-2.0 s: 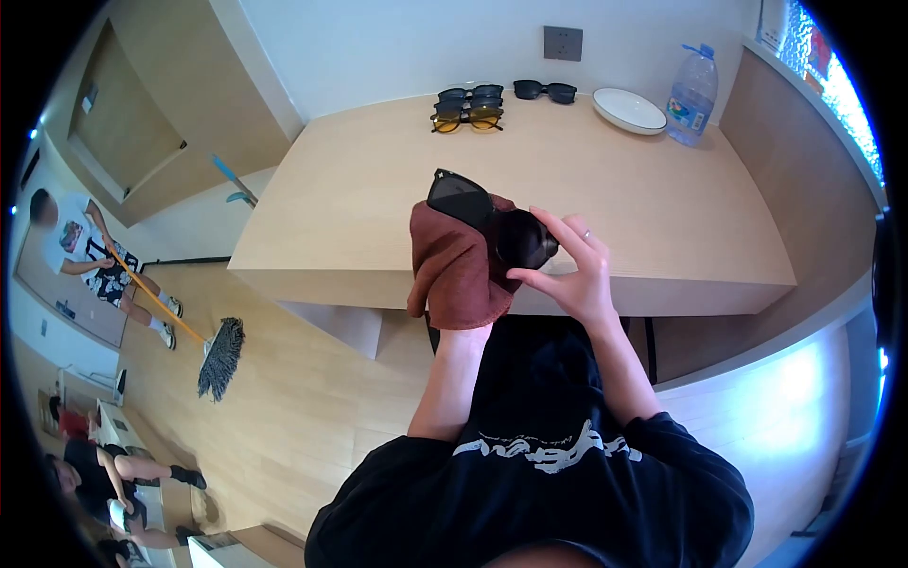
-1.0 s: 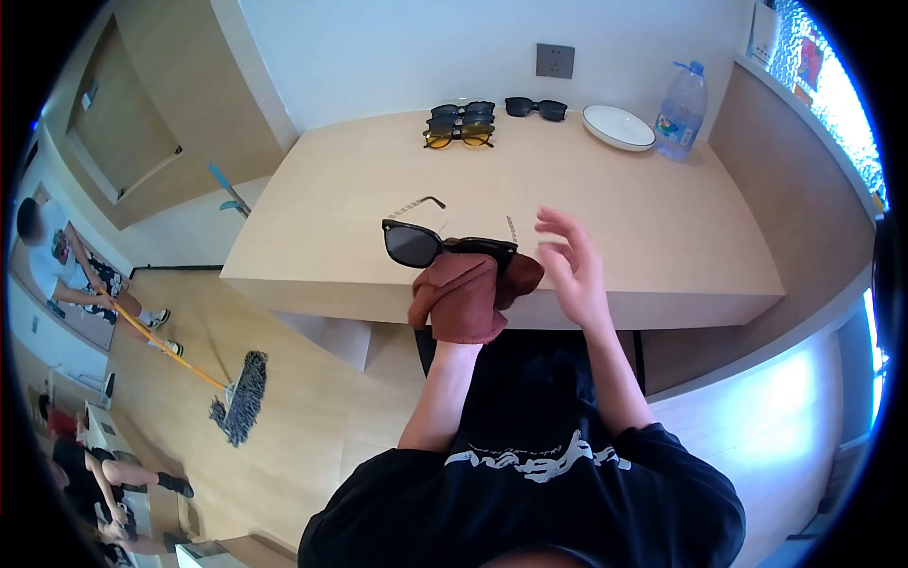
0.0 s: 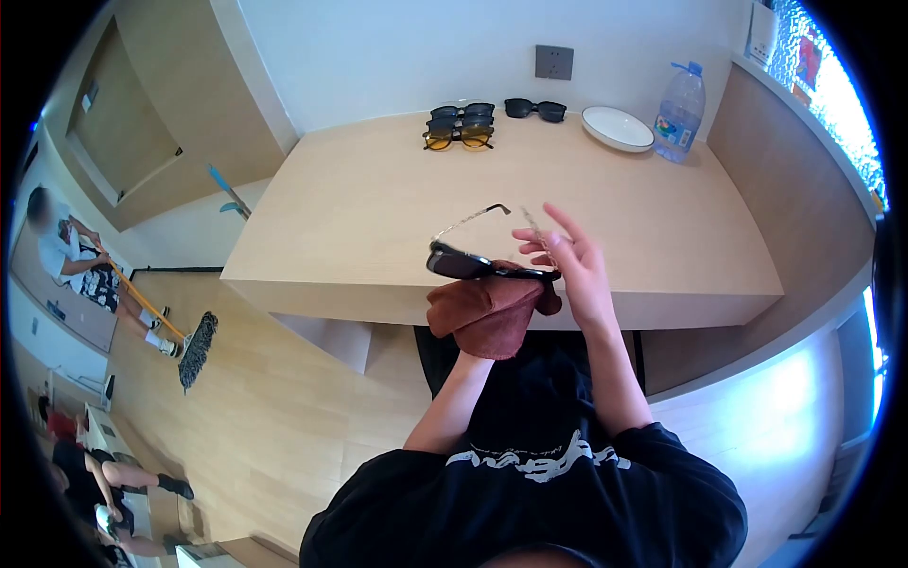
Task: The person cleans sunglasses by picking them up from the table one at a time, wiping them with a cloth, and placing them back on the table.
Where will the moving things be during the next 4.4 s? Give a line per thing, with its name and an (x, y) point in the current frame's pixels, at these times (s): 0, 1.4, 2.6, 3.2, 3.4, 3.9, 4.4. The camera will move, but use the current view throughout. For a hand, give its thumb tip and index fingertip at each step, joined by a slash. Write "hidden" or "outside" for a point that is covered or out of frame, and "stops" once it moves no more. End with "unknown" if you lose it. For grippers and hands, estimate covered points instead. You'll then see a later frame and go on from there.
brown cleaning cloth: (490, 312) (458, 300) (436, 232) (432, 230) (431, 229) (448, 243) (465, 262)
black sunglasses with gold arms: (497, 267) (551, 141) (528, 117) stops
yellow-lens sunglasses: (458, 139) (458, 139) (458, 139) (455, 136) (455, 137) (449, 176) (564, 306)
left hand: (535, 291)/(528, 274) (489, 288)/(480, 273) (410, 213)/(430, 201) (400, 217)/(415, 204) (399, 216)/(416, 206) (456, 216)/(462, 201) (463, 221)/(465, 237)
right hand: (549, 233)/(550, 203) (556, 130)/(556, 136) (534, 127)/(539, 108) (465, 146)/(465, 120) (463, 149)/(462, 122) (467, 195)/(461, 156) (577, 306)/(577, 294)

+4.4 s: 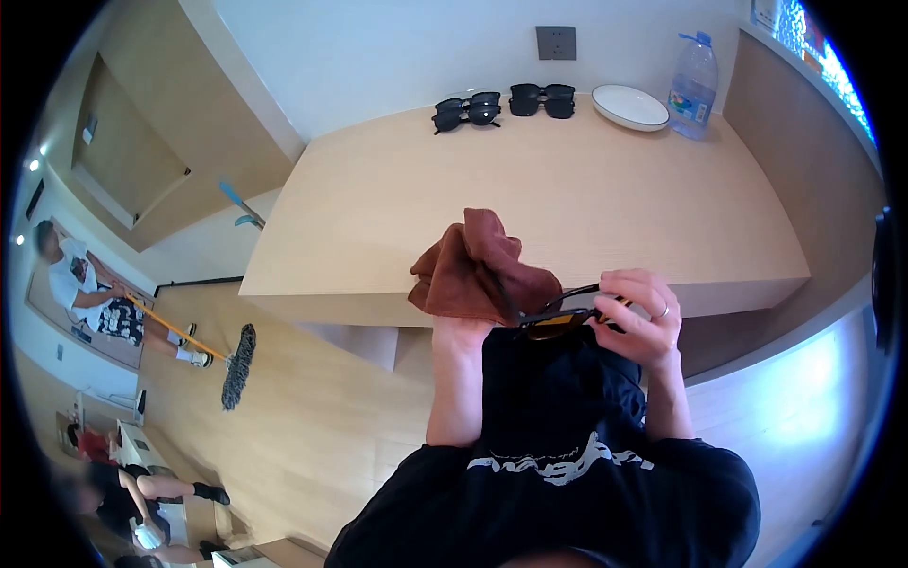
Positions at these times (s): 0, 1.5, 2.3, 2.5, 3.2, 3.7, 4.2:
brown cleaning cloth: (475, 273) (462, 293) (476, 260) (570, 257) (470, 288) (453, 279) (461, 280)
yellow-lens sunglasses: (585, 312) (544, 266) (481, 310) (478, 266) (536, 227) (494, 243) (505, 251)
left hand: (471, 228)/(474, 245) (482, 249)/(474, 241) (496, 238)/(523, 226) (501, 234)/(522, 222) (512, 252)/(483, 239) (461, 230)/(461, 229) (469, 244)/(461, 229)
right hand: (599, 310)/(597, 301) (553, 288)/(550, 246) (503, 306)/(499, 283) (494, 278)/(488, 251) (547, 245)/(533, 204) (551, 265)/(550, 213) (550, 281)/(540, 234)

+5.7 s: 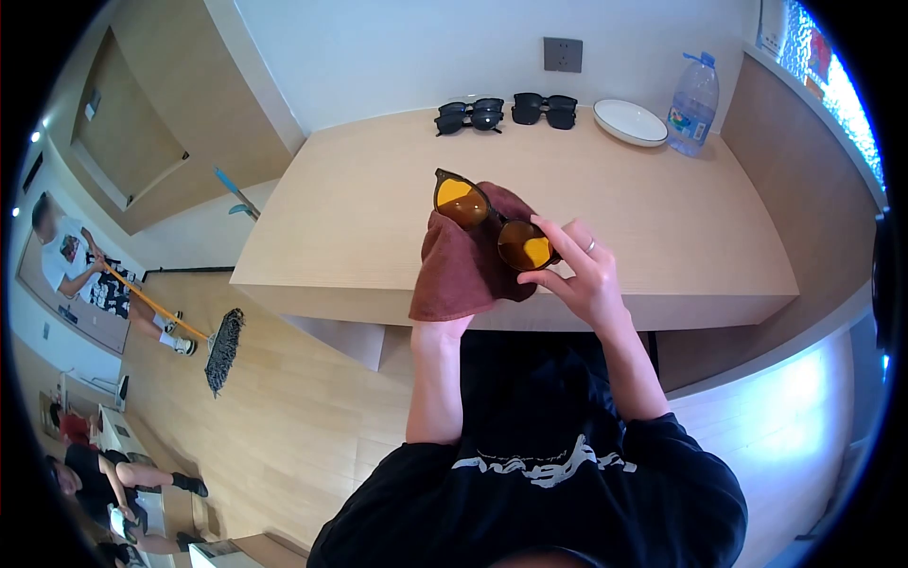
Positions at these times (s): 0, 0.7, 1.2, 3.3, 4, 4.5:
brown cleaning cloth: (465, 263) (452, 249) (474, 264) (446, 254) (495, 270) (463, 275)
yellow-lens sunglasses: (494, 222) (479, 206) (469, 202) (595, 242) (568, 252) (540, 265)
left hand: (503, 237)/(492, 216) (493, 209)/(496, 200) (491, 231)/(482, 224) (477, 224)/(454, 221) (533, 236)/(535, 226) (470, 230)/(485, 237)
right hand: (522, 276)/(534, 218) (515, 264)/(519, 204) (526, 256)/(517, 217) (653, 221)/(656, 191) (618, 219)/(619, 190) (563, 282)/(580, 212)

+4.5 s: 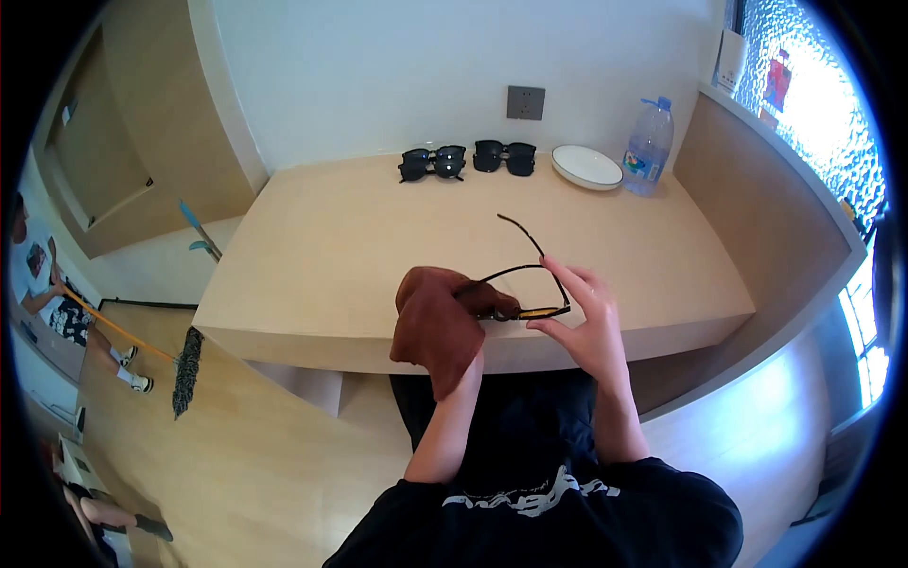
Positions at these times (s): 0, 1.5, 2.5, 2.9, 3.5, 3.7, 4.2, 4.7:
brown cleaning cloth: (440, 324) (400, 314) (401, 310) (399, 308) (449, 312) (449, 317) (427, 305) (432, 313)
yellow-lens sunglasses: (514, 312) (504, 167) stops
round black sunglasses: (431, 169) (431, 169) (428, 167) (426, 163) (448, 219) (465, 253) (536, 306) (528, 356)
left hand: (446, 281)/(461, 287) (377, 288)/(391, 316) (373, 311)/(388, 288) (370, 308)/(380, 282) (445, 282)/(453, 262) (458, 283)/(469, 257) (424, 288)/(452, 271) (423, 279)/(446, 288)
right hand: (532, 326)/(547, 260) (515, 166)/(531, 173) (447, 178)/(447, 151) (445, 182)/(446, 153) (470, 260)/(479, 211) (487, 292)/(499, 243) (542, 345)/(556, 296) (552, 352)/(562, 331)

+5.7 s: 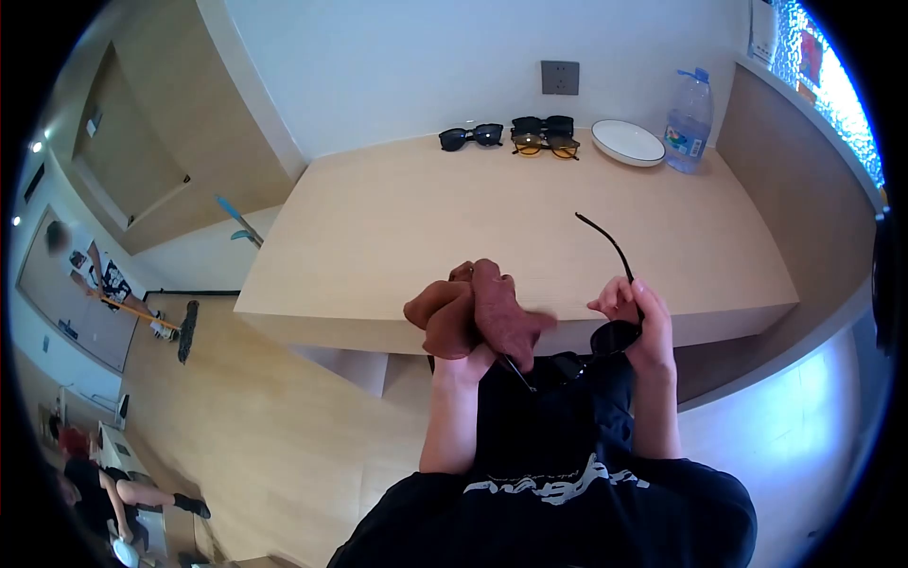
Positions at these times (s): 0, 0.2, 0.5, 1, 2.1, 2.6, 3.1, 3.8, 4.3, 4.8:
brown cleaning cloth: (474, 311) (476, 314) (473, 318) (468, 315) (435, 309) (484, 315) (466, 293) (457, 301) (475, 321) (475, 311)
round black sunglasses: (583, 361) (580, 363) (573, 367) (552, 327) (525, 280) (538, 226) (519, 284) (513, 286) (496, 266) (484, 255)
left hand: (479, 299)/(479, 287) (501, 313)/(484, 293) (495, 309)/(487, 291) (472, 301)/(478, 313) (460, 283)/(455, 273) (475, 292)/(474, 283) (493, 278)/(490, 259) (490, 271)/(495, 269) (521, 270)/(515, 254) (508, 268)/(508, 284)
right hand: (632, 285)/(616, 303) (634, 287)/(616, 306) (625, 286)/(612, 295) (606, 265)/(584, 256) (554, 314)/(559, 262) (553, 276)/(557, 233) (550, 318)/(556, 267) (550, 314)/(548, 272) (532, 308)/(535, 254) (533, 312)/(518, 273)

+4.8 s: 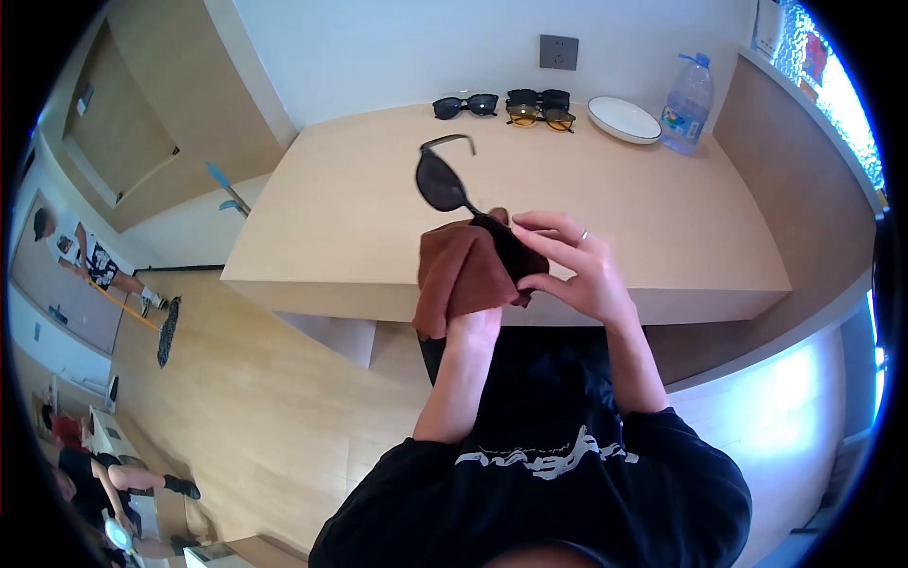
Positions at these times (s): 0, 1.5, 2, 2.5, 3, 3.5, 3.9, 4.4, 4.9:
brown cleaning cloth: (468, 270) (496, 295) (453, 258) (482, 251) (464, 230) (427, 242) (422, 246) (428, 255) (387, 267)
round black sunglasses: (478, 213) (487, 259) (566, 228) (550, 210) (549, 212) (536, 127) (531, 124) (520, 119) (520, 119)
left hand: (502, 227)/(502, 243) (481, 259)/(511, 257) (455, 233)/(486, 221) (487, 221)/(512, 213) (458, 201)/(472, 186) (421, 213)/(416, 221) (408, 223)/(432, 202) (412, 226)/(428, 216) (371, 250)/(403, 236)
right hand: (526, 272)/(514, 229) (518, 264)/(543, 192) (591, 231)/(572, 210) (570, 217)/(561, 201) (576, 215)/(566, 205) (553, 119)/(556, 121) (549, 136)/(558, 121) (535, 114)/(537, 94) (474, 119)/(471, 95)

